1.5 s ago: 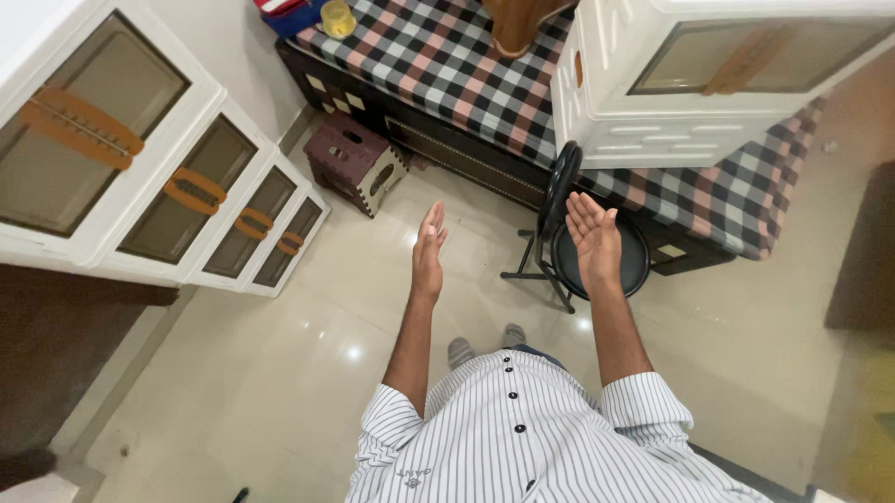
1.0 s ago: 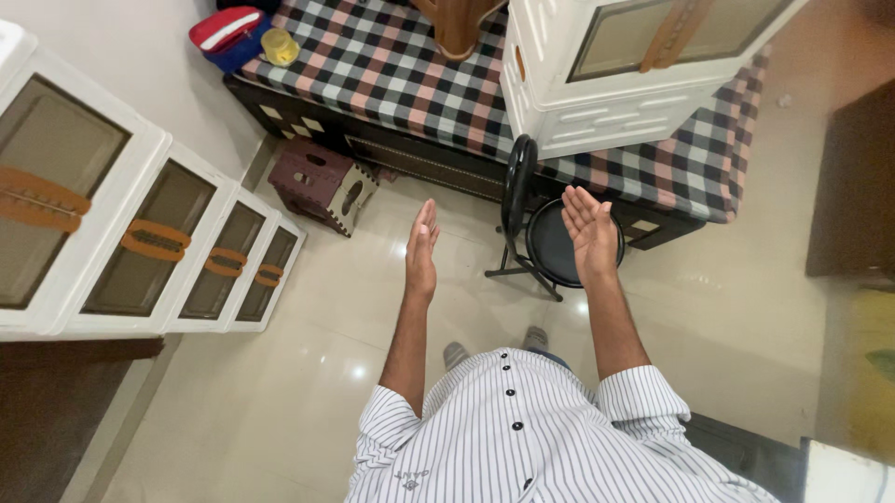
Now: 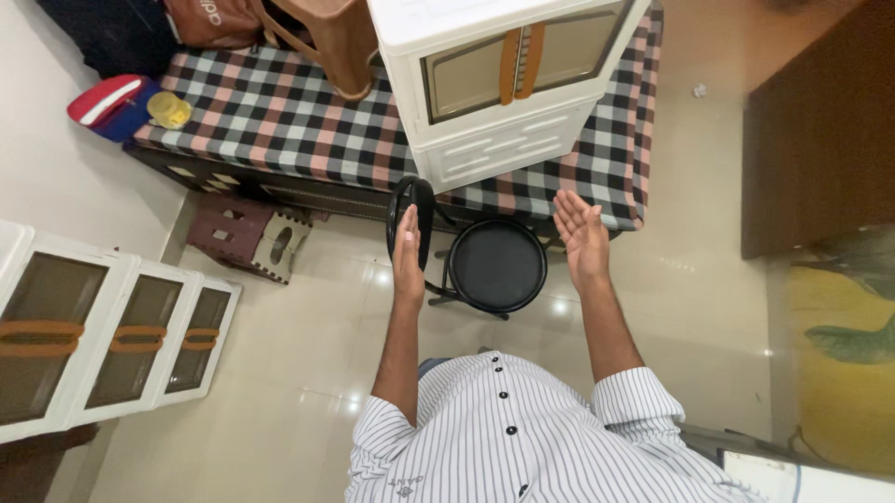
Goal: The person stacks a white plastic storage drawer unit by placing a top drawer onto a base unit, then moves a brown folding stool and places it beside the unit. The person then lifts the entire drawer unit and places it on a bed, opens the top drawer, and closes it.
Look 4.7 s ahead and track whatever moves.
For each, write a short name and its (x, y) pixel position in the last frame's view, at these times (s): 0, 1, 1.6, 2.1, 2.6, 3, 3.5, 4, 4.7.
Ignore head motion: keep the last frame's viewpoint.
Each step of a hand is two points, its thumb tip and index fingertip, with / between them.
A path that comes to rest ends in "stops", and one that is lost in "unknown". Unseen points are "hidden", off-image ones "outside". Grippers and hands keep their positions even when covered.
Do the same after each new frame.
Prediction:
white storage box with tinted doors and orange handles: (510, 56) (510, 56) (510, 56) (510, 56) outside outside (498, 1) outside (440, 2)
left hand: (406, 232)/(409, 208) (419, 111)/(424, 96) (426, 80)/(412, 64) (396, 75)/(385, 62) (392, 67)/(374, 61) (385, 72)/(368, 70) (385, 71)/(364, 74) (373, 78)/(355, 73) (323, 117)/(311, 119)
right hand: (599, 206)/(569, 192) (616, 115)/(592, 109) (651, 61)/(625, 58) (658, 14)/(656, 11) outside outside outside outside (596, 9)/outside

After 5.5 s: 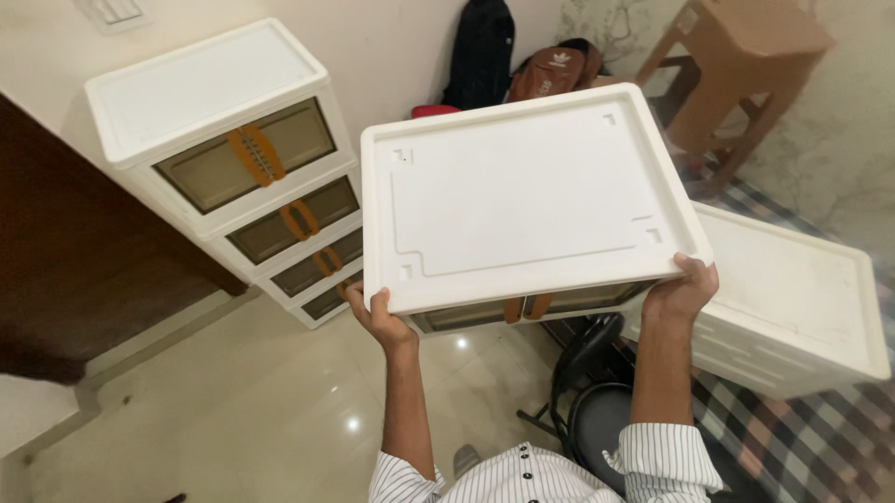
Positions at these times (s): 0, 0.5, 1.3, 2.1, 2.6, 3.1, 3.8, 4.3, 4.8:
white storage box with tinted doors and orange handles: (524, 207) (390, 211) (151, 103) outside outside outside outside (135, 21) (141, 23)
left hand: (382, 291)/(375, 287) (276, 323)/(272, 320) (69, 273)/(62, 274) outside outside outside (21, 114)/(27, 125) (99, 159)/(82, 169) (114, 165)/(93, 171)
right hand: (682, 257)/(686, 225) (549, 208)/(549, 185) (354, 76)/(363, 63) outside outside outside (271, 22)/(277, 13) (304, 75)/(310, 73) (302, 87)/(309, 69)

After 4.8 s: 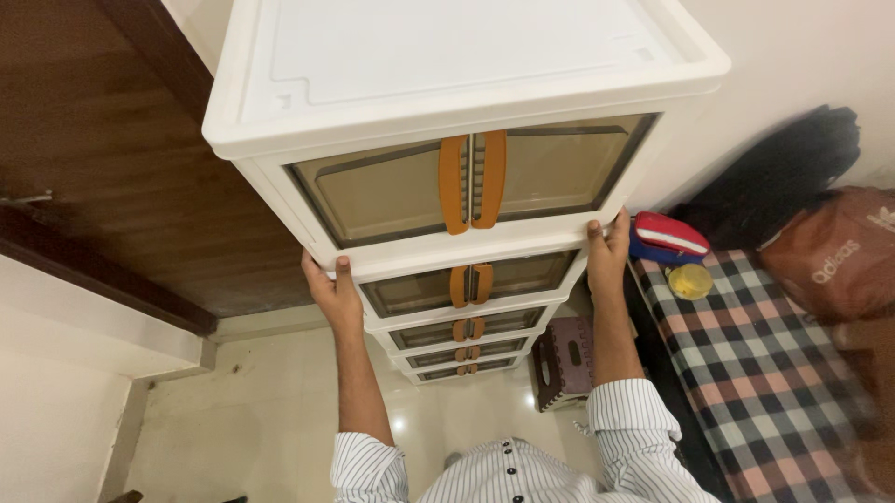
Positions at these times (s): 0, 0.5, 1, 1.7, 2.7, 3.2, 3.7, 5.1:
white storage box with tinted doors and orange handles: (464, 109) (463, 108) (465, 110) (474, 117) (435, 151) stops
left hand: (343, 256)/(314, 239) (340, 260)/(315, 239) (329, 265)/(313, 245) (346, 271)/(315, 253) (406, 331)/(394, 305) (483, 382)/(465, 345) (500, 437)/(485, 400) outside/(426, 487)
right hand: (590, 218)/(608, 196) (596, 215)/(607, 200) (600, 219)/(606, 207) (583, 238)/(623, 212) (571, 311)/(583, 280) (617, 370)/(608, 340) (642, 412)/(628, 377) outside

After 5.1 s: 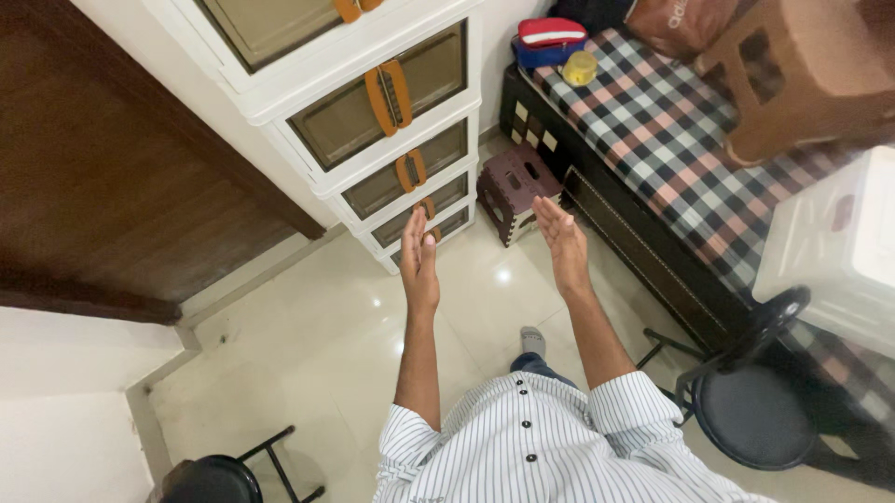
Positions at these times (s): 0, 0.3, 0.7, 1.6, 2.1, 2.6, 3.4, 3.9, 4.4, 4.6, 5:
left hand: (429, 236)/(416, 211) (450, 255)/(439, 228) (497, 237)/(487, 208) (721, 305)/(714, 263) (827, 344)/(814, 309) outside/(888, 306) outside outside outside outside outside
right hand: (571, 216)/(545, 201) (597, 240)/(570, 223) (652, 251)/(619, 232) outside/(854, 337) outside outside outside outside outside outside outside

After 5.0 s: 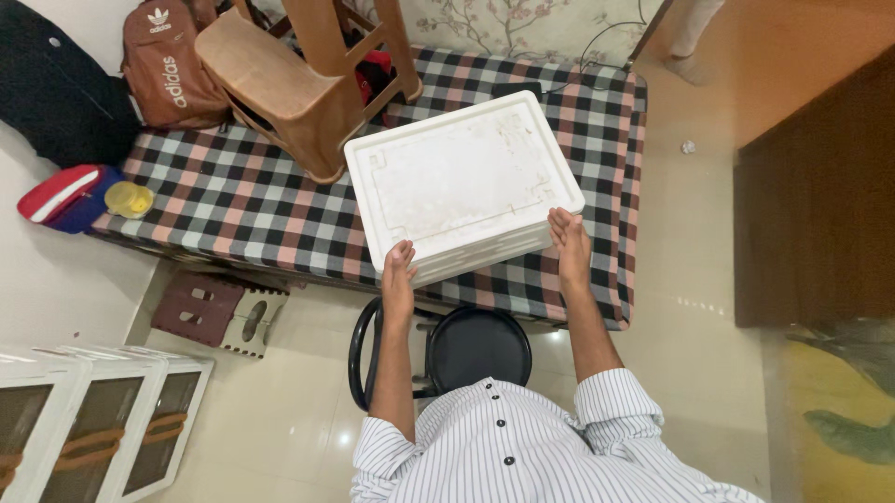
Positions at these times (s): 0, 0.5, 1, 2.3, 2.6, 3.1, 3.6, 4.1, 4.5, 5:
stained white plastic lid: (463, 179) (463, 179) (463, 179) (468, 191) (469, 197) (471, 193) (476, 183) (476, 187) (476, 186) (470, 179)
left hand: (393, 251)/(404, 240) (402, 249)/(409, 241) (398, 251)/(400, 230) (401, 273)/(387, 265) (397, 284)/(377, 280) (396, 274)/(382, 271) (392, 255)/(381, 257) (393, 268)/(385, 261) stops
right hand: (582, 215)/(560, 209) (593, 210)/(570, 206) (594, 210)/(569, 200) (590, 216)/(594, 213) (584, 224)/(593, 217) (577, 225)/(589, 211) (587, 211)/(598, 202) (583, 211)/(593, 200) stops

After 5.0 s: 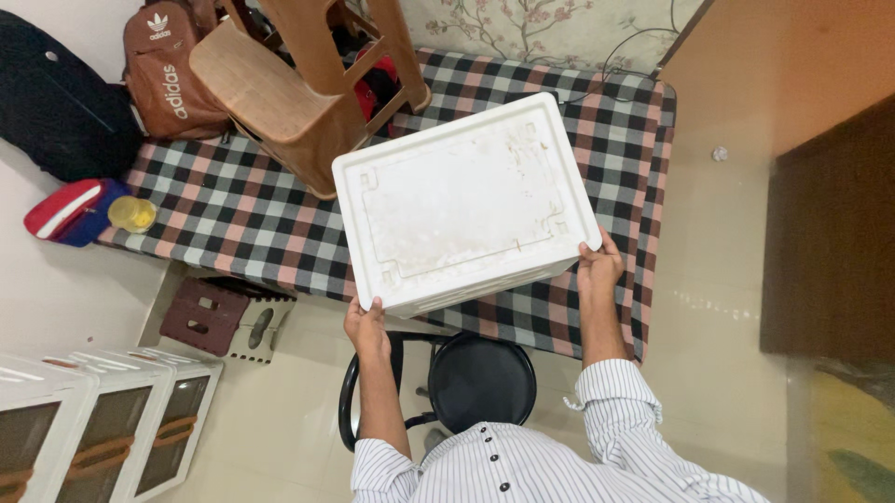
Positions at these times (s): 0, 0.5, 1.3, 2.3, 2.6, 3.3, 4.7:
stained white plastic lid: (466, 201) (462, 205) (427, 265) (341, 360) (309, 356) (244, 306) (253, 187)
left hand: (378, 298)/(369, 289) (378, 303)/(366, 292) (340, 349)/(330, 338) (242, 450)/(237, 435) (230, 447)/(227, 434) (174, 378)/(170, 369) (186, 196)/(197, 195)
right hand: (582, 244)/(597, 221) (578, 248)/(592, 226) (544, 292)/(557, 274) (465, 391)/(479, 370) (435, 382)/(447, 361) (363, 316)/(374, 300) (347, 218)/(347, 217)

